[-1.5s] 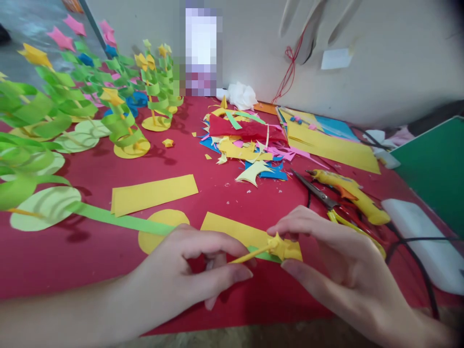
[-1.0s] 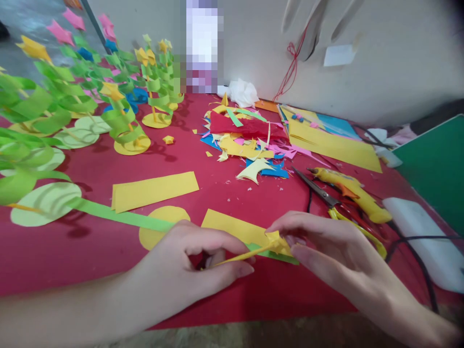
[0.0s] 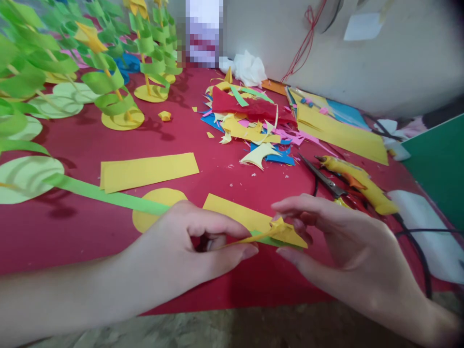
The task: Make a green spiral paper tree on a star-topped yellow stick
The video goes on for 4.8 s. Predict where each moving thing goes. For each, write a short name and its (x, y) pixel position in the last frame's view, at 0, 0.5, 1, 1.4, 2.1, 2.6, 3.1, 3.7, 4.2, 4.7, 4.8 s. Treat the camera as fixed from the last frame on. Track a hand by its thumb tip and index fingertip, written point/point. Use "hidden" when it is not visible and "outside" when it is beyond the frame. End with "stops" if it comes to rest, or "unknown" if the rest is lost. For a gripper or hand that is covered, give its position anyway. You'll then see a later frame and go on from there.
star-topped yellow stick: (250, 240) (251, 240) (251, 233) hidden hidden (191, 135) (193, 144) (191, 151) (193, 152) stops
left hand: (252, 245)/(234, 266) (252, 247)/(241, 264) (253, 245)/(252, 261) (241, 200)/(243, 224) (215, 162)/(224, 144) (153, 175)/(172, 164) (148, 171)/(163, 156) (151, 174)/(169, 165) (149, 173)/(168, 171) stops
right hand: (281, 245)/(277, 209) (284, 245)/(277, 214) (278, 247)/(282, 193) (267, 232)/(263, 230) (219, 166)/(206, 179) (227, 162)/(213, 166) (226, 165)/(219, 168) (223, 167)/(217, 172) stops

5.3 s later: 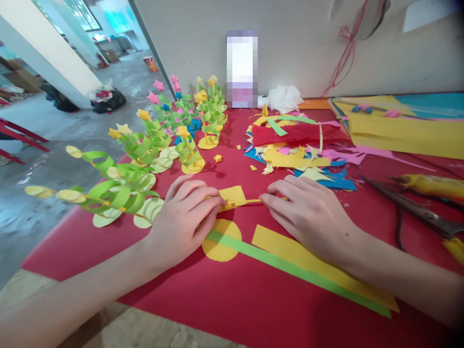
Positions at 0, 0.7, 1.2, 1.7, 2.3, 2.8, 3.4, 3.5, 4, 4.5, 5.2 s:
star-topped yellow stick: (248, 201) (248, 201) (249, 200) (257, 188) (260, 179) (291, 208) (291, 208) (291, 208) (261, 190) (277, 179) (275, 178)
left hand: (214, 207)/(223, 205) (218, 208)/(221, 203) (218, 211)/(218, 206) (215, 212)/(210, 197) unknown
right hand: (271, 204)/(266, 202) (270, 204)/(265, 200) (271, 204)/(265, 202) (277, 191)/(272, 192) (285, 181)/(271, 183) (231, 274)/(212, 269) unknown

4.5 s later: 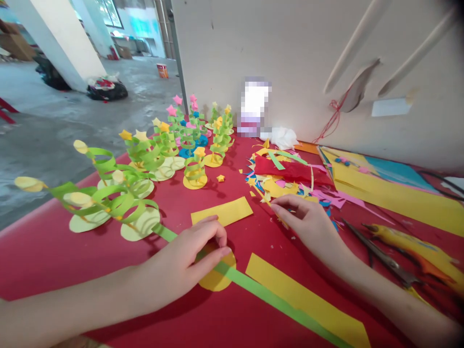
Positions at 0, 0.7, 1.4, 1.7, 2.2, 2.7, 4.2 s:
star-topped yellow stick: (276, 210) (275, 209) (269, 202) (269, 204) (271, 208) (260, 212) (276, 214)
short yellow paper rectangle: (222, 214) (222, 214) (232, 218) (231, 220) (230, 217) (228, 216) (219, 215)
left hand: (224, 246)/(221, 253) (225, 244)/(221, 253) (242, 212)/(246, 207) (243, 210)/(246, 213) (244, 210)/(242, 211) (237, 203)/(238, 209) (257, 209)/(257, 196)
right hand: (272, 204)/(269, 208) (274, 207)/(273, 210) (279, 210)/(276, 212) (278, 210)/(276, 213) (275, 210)/(273, 214) (267, 218)/(269, 224) (285, 231)/(282, 239)

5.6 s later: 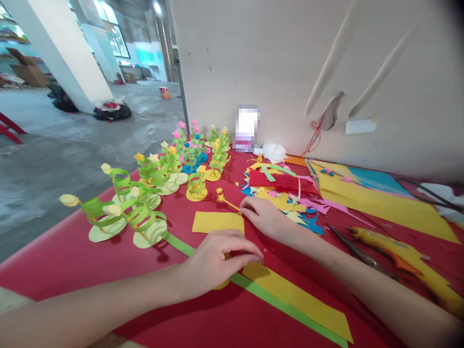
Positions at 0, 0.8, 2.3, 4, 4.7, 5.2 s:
right hand: (238, 208)/(240, 212) (233, 210)/(235, 210) (250, 133)/(250, 127) (242, 143)/(241, 136) (240, 146)/(240, 141) (262, 202)/(272, 208)

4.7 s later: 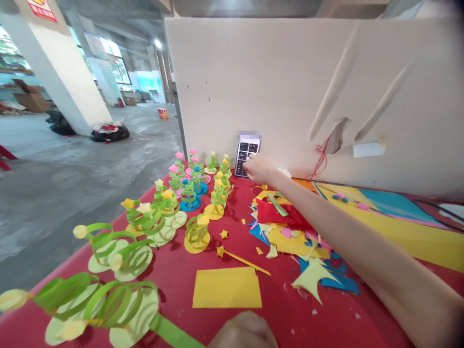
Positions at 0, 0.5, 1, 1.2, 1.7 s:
right hand: (244, 174)/(243, 168) (286, 268)/(300, 277) unknown

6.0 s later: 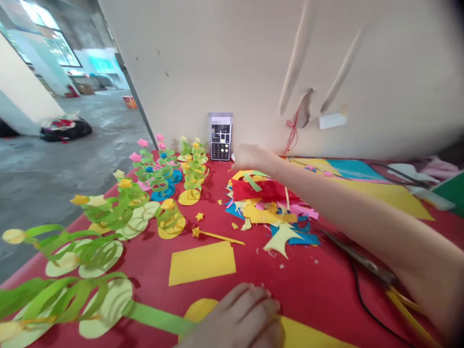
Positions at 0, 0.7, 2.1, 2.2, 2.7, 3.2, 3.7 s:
star-topped yellow stick: (218, 237) (218, 237) outside outside outside outside outside
right hand: (230, 165)/(233, 161) outside/(302, 335) unknown

